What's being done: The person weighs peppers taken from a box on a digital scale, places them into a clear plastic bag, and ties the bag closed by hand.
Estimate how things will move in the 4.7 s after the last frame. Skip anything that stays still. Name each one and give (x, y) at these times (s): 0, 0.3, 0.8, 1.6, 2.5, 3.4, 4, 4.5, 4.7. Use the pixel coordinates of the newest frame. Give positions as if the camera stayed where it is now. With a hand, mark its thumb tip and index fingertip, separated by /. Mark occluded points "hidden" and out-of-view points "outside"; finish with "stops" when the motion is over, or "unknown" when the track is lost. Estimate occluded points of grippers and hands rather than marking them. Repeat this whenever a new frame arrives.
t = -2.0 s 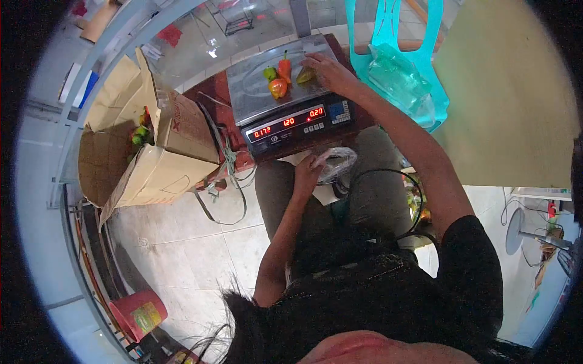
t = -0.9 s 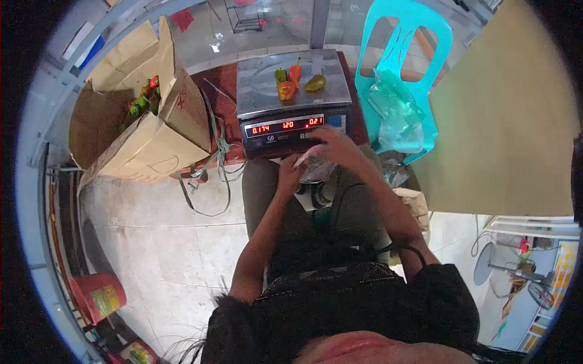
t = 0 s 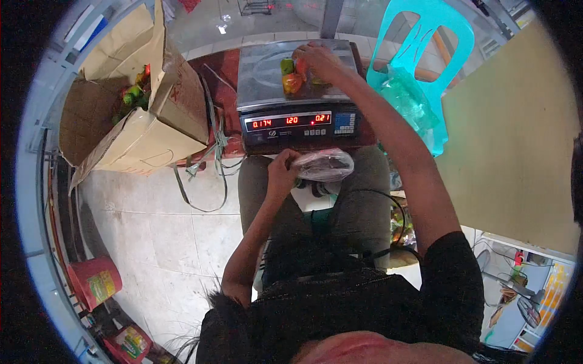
clear plastic bag: (323, 165) (316, 164) (318, 171) (318, 165) (294, 165) (298, 177) (304, 168) (303, 161) (298, 160)
long red-orange pepper: (302, 66) (302, 69) (323, 54) (334, 83) (316, 168) (306, 171) (303, 170) (298, 167) (299, 165)
dark olive-green pepper: (320, 82) (320, 82) (320, 82) (336, 90) (303, 162) (312, 171) (317, 176) (315, 170) (313, 168)
left hand: (298, 166)/(298, 158) (292, 162)/(292, 154) (294, 166)/(295, 155) (295, 162)/(295, 154) (288, 153)/(302, 146) (288, 166)/(292, 164) (291, 170)/(291, 168) (282, 167)/(282, 162) (280, 164)/(283, 160)
right hand: (304, 63)/(296, 56) (311, 68)/(297, 57) (329, 64)/(324, 50) (333, 97)/(332, 81) (316, 178)/(305, 156) (306, 181)/(303, 161) (309, 184)/(313, 161) (317, 174)/(314, 157) (316, 175)/(314, 157)

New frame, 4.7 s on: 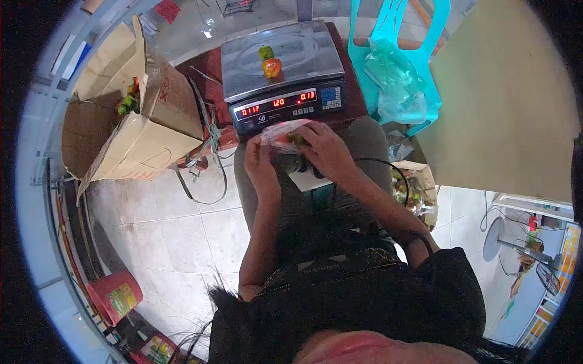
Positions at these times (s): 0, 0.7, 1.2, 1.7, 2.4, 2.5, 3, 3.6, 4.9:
clear plastic bag: (284, 136) (297, 153) (286, 148) (288, 147) (306, 132) (305, 133) (295, 136) (293, 135) (298, 133)
long red-orange pepper: (284, 139) (279, 151) (274, 147) (274, 145) hidden hidden hidden hidden hidden
dark olive-green pepper: (299, 141) (291, 151) (287, 147) (287, 146) hidden hidden hidden hidden hidden
round orange pepper: (271, 67) (271, 67) (267, 69) (268, 72) (315, 125) (312, 128) (294, 133) (296, 141) hidden
bright green pepper: (266, 53) (266, 53) (266, 53) (266, 53) (266, 53) (266, 53) (266, 53) (266, 53) (299, 100)
left hand: (267, 142)/(270, 138) (269, 141)/(274, 149) (263, 136)/(270, 145) (262, 134)/(269, 144) (301, 116)/(300, 120) (300, 117)/(297, 119) (279, 128)/(278, 127) (279, 128)/(282, 128) (271, 122)/(277, 123)
right hand: (304, 147)/(298, 130) (292, 108)/(288, 97) (267, 73)/(266, 60) (270, 77)/(270, 61) (315, 132)/(313, 116) (308, 132)/(308, 119) (302, 134)/(300, 117) (303, 132)/(295, 115) (296, 108)/(294, 84)

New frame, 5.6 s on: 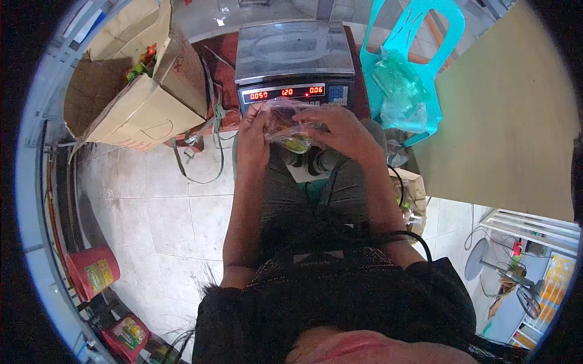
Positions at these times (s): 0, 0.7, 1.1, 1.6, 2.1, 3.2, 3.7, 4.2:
clear plastic bag: (290, 125) (298, 121) (310, 124) (316, 123) (293, 113) (319, 97) (307, 97) (318, 98)
bright green pepper: (295, 144) (304, 129) (318, 137) (328, 141) (319, 133) (325, 115) (316, 128) (332, 115)
left hand: (265, 108)/(270, 106) (273, 106)/(276, 112) (283, 96)/(283, 102) (301, 117)/(298, 107) (242, 90)/(243, 89) (295, 86)/(298, 82) (301, 70)/(304, 62) (312, 73)/(324, 58)
right hand: (307, 132)/(301, 120) (325, 106)/(328, 100) (341, 97)/(343, 93) (346, 104)/(359, 65) (322, 95)/(321, 90) (348, 77)/(353, 74) (330, 63)/(336, 58) (317, 94)/(315, 80)

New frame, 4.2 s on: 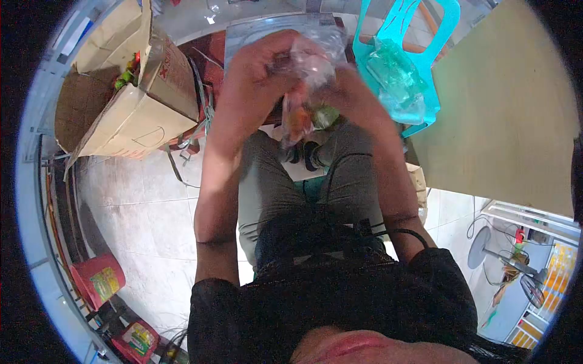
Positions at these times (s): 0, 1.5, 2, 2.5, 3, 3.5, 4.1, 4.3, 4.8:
clear plastic bag: (308, 98) (299, 91) (292, 97) (300, 93) (299, 105) (293, 110) (298, 114) (293, 117) (328, 91)
bright green pepper: (324, 116) (305, 117) (295, 115) (291, 114) (294, 120) (292, 121) (289, 123) (301, 122) (339, 75)
left hand: (299, 73)/(311, 55) (295, 99)/(300, 101) (282, 101)/(283, 110) (281, 107)/(283, 105) (287, 110)/(286, 104) (279, 110)/(284, 99) (282, 114)/(281, 105) (289, 115)/(285, 105) (312, 73)/(307, 74)
right hand: (307, 93)/(305, 78) (284, 66)/(284, 57) (306, 38)/(298, 38) (336, 65)/(335, 51) (322, 88)/(312, 59) (311, 120)/(314, 112) (368, 115)/(369, 120) (376, 100)/(373, 109) (315, 99)/(302, 103)

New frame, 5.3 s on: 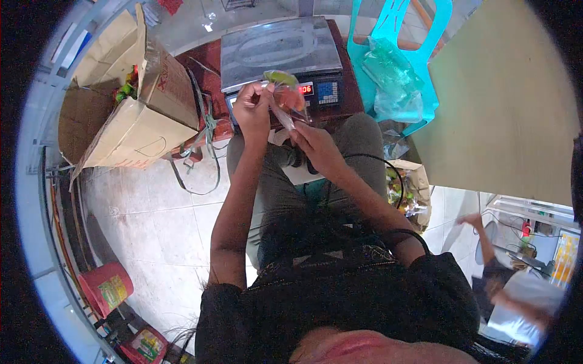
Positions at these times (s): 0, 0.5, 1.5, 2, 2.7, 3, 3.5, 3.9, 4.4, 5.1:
clear plastic bag: (285, 96) (299, 130) (309, 106) (329, 147) (310, 107) (308, 123) (322, 131) (315, 107) (320, 124) (322, 102)
bright green pepper: (281, 78) (312, 126) hidden hidden (315, 107) (317, 124) (333, 118) (301, 89) (307, 99) (316, 113)
left hand: (272, 88)/(268, 93) (294, 126)/(292, 117) (292, 95)/(288, 91) (317, 130)/(316, 121) (290, 99)/(285, 98) (303, 114)/(299, 111) (307, 103)/(304, 102) (294, 97)/(291, 97) (308, 114)/(306, 110) (295, 93)/(297, 97)
right hand: (293, 134)/(294, 132) (328, 91)/(324, 89) (304, 118)/(303, 132) (330, 104)/(325, 106) (297, 131)/(296, 133) (322, 108)/(322, 99) (320, 102)/(304, 102) (302, 124)/(293, 130) (321, 96)/(322, 101) (303, 115)/(291, 116)

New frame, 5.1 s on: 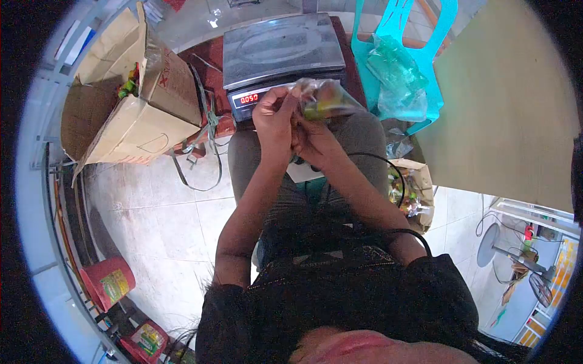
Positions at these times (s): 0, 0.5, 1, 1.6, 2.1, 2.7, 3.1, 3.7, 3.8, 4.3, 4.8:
clear plastic bag: (322, 100) (300, 112) (294, 88) (295, 76) (298, 100) (304, 114) (305, 122) (299, 122) (297, 119) (292, 115) (292, 116)
bright green pepper: (316, 111) (309, 92) (301, 71) (299, 66) (295, 74) hidden hidden hidden hidden hidden (279, 109)
left hand: (295, 90)/(297, 95) (293, 103)/(291, 106) (293, 97)/(291, 91) (308, 104)/(298, 83) (291, 93)/(284, 85) (291, 93)/(290, 89) (300, 102)/(297, 94) (290, 98)/(290, 92) (290, 94)/(289, 87) (282, 84)/(282, 79) (264, 119)/(256, 105)
right hand: (303, 112)/(291, 114) (306, 97)/(307, 96) (306, 84)/(308, 84) (305, 82)/(306, 73) (301, 89)/(303, 82) (306, 92)/(310, 80) (306, 96)/(315, 90) (303, 101)/(300, 95) (303, 102)/(299, 96) (295, 102)/(295, 97) (311, 93)/(307, 92)

